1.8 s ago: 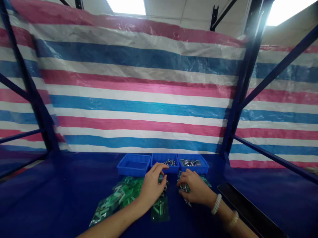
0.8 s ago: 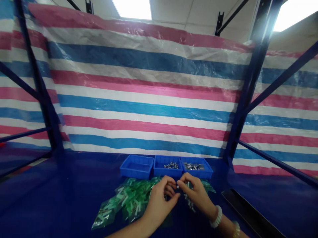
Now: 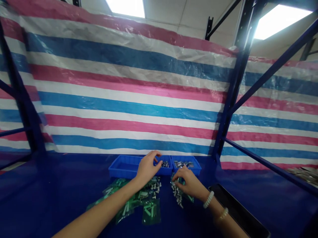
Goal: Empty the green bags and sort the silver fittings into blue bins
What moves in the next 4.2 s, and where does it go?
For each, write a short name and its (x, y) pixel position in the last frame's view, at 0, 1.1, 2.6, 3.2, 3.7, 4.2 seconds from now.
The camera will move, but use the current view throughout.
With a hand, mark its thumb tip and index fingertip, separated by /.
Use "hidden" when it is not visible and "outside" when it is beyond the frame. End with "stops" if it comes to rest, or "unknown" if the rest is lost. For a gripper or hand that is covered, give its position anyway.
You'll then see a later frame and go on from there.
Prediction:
left hand: (161, 162)/(163, 156) (168, 191)/(168, 183) (160, 187)/(166, 175) (170, 187)/(168, 183) (166, 163)/(168, 160) (160, 179)/(165, 177)
right hand: (176, 183)/(173, 182) (168, 182)/(167, 176) (173, 186)/(170, 184) (169, 179)/(169, 185) (171, 180)/(172, 183) (172, 187)/(168, 188)

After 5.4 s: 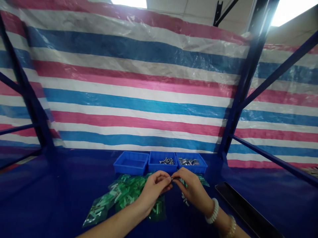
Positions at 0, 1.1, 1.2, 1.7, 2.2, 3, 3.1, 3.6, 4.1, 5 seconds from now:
small silver fitting: hidden hidden hidden (175, 178) (172, 180) (168, 171) (168, 170) hidden hidden hidden
small silver fitting: hidden hidden hidden hidden hidden hidden hidden hidden (175, 186) (170, 164)
left hand: (173, 177)/(170, 180) (166, 166)/(171, 162) (164, 169)/(170, 166) (165, 177)/(169, 173) (174, 181)/(170, 178) (173, 182)/(170, 181) (172, 169)/(167, 169) (167, 174)/(169, 168) (166, 183)/(169, 178) (169, 165)/(173, 162)
right hand: (174, 179)/(170, 181) (183, 181)/(182, 183) (180, 183)/(183, 184) (177, 180)/(175, 178) (172, 182)/(170, 179) (172, 177)/(174, 190) (179, 170)/(178, 184) (187, 193)/(179, 194) (176, 185)/(175, 189) (183, 168)/(184, 180)

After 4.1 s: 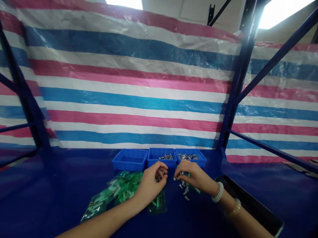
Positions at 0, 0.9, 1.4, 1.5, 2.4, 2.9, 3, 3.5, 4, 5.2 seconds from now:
small silver fitting: (175, 178) (169, 157) hidden hidden hidden hidden hidden hidden hidden hidden
small silver fitting: (187, 198) (187, 198) (187, 198) (187, 198) (187, 198) (187, 198) (185, 195) (175, 180) (171, 177) hidden
left hand: (166, 177)/(169, 172) (168, 158)/(172, 155) (165, 172)/(172, 166) (166, 174)/(170, 168) (175, 182)/(172, 176) (166, 156)/(169, 150) (165, 158)/(169, 153) (167, 180)/(171, 176) (174, 185)/(170, 175) (164, 173)/(170, 171)
right hand: (176, 178)/(175, 182) (182, 160)/(183, 172) (178, 186)/(176, 184) (175, 178)/(173, 176) (172, 170)/(176, 179) (181, 190)/(183, 187) (187, 203)/(186, 192) (177, 181)/(171, 181) (173, 174)/(173, 178) (182, 186)/(179, 188)

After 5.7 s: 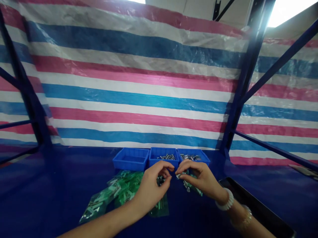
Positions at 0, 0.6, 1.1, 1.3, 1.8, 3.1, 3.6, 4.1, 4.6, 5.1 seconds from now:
small silver fitting: hidden hidden hidden hidden hidden hidden hidden (168, 175) (167, 180) (167, 183)
left hand: (168, 177)/(174, 170) (174, 175)/(177, 174) (169, 164)/(178, 158) (168, 176)/(178, 171) (170, 180)/(178, 177) (170, 154)/(175, 151) (167, 170)/(174, 166) (159, 170)/(164, 164) (168, 193)/(168, 179) (170, 187)/(167, 183)
right hand: (179, 177)/(177, 174) (180, 169)/(180, 183) (189, 184)/(181, 182) (192, 190)/(184, 186) (191, 185)/(186, 191) (190, 156)/(188, 170) (190, 190)/(179, 189) (169, 175)/(168, 175) (169, 178)/(169, 180) (169, 176)/(168, 184)

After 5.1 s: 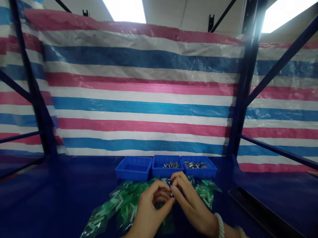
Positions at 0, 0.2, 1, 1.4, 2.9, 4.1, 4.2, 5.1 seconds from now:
left hand: (175, 199)/(171, 194) (172, 191)/(173, 188) (169, 186)/(177, 180) (167, 184)/(173, 180) (171, 185)/(178, 174) (172, 169)/(176, 163) (171, 174)/(176, 167) (172, 189)/(178, 183)
right hand: (173, 186)/(173, 195) (179, 178)/(180, 195) (191, 195)/(190, 194) (187, 185)/(181, 185) (185, 185)/(181, 184) (203, 209)/(190, 193) (205, 204)/(191, 193) (187, 193)/(182, 194)

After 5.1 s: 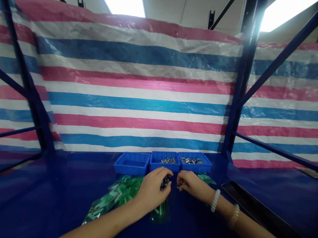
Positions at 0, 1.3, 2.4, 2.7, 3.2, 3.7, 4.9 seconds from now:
small silver fitting: (178, 187) (174, 178) hidden hidden hidden hidden hidden
small silver fitting: hidden hidden hidden (174, 174) (172, 181) (169, 150) hidden
left hand: (168, 183)/(174, 178) (176, 179)/(172, 178) (168, 163)/(173, 157) (170, 178)/(170, 173) (177, 185)/(172, 181) (176, 152)/(172, 147) (158, 170)/(164, 159)
right hand: (183, 187)/(178, 188) (179, 180)/(174, 179) (180, 184)/(175, 183) (175, 174)/(171, 173) (173, 179)/(175, 182) (179, 166)/(179, 177) (172, 184)/(165, 182)

